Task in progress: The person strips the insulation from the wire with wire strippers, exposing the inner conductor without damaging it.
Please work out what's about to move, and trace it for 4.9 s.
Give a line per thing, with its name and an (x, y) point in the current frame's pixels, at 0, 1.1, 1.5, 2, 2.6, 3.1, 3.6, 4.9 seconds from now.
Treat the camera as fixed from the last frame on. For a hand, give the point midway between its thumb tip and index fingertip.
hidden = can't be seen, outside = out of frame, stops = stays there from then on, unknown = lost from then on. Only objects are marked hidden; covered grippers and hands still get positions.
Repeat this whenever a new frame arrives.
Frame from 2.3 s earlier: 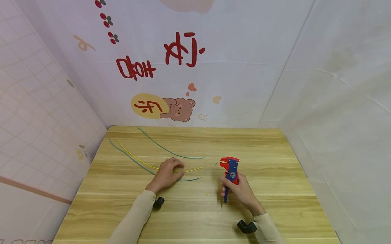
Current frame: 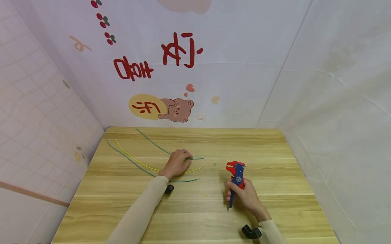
shorter green wire: (166, 152) (166, 153) (166, 154) (166, 154) (166, 155) (166, 157) (164, 158) (163, 163)

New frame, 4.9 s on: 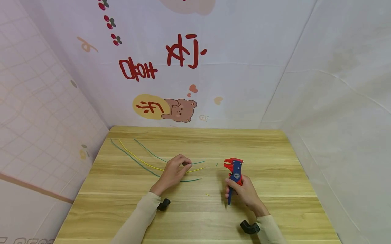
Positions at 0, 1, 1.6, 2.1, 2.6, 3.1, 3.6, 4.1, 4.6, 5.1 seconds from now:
red and blue wire stripper: (235, 176) (227, 176) (223, 177) (221, 177) (219, 177) (218, 178) stops
right hand: (227, 182) (220, 184) (215, 184) (212, 185) (211, 186) (209, 186) stops

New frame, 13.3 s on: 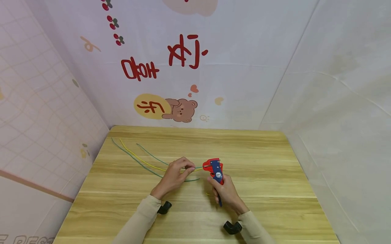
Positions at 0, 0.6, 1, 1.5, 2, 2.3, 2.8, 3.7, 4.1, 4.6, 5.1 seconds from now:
red and blue wire stripper: (218, 176) (218, 176) (226, 173) (227, 173) (228, 173) (227, 173) (227, 173) (227, 174) (229, 173) (231, 173) (233, 174)
right hand: (210, 184) (210, 184) (217, 180) (218, 179) (218, 179) (218, 179) (218, 179) (219, 180) (220, 179) (221, 177) (224, 178)

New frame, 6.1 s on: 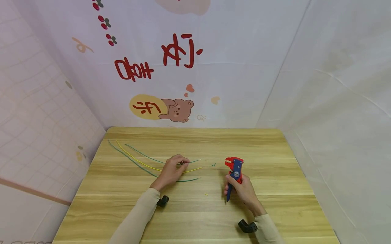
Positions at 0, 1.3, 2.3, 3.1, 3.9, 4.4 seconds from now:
red and blue wire stripper: (235, 174) (238, 175) (238, 176) (242, 174) (246, 173) (249, 171)
right hand: (227, 178) (231, 179) (231, 179) (234, 178) (242, 178) (246, 177)

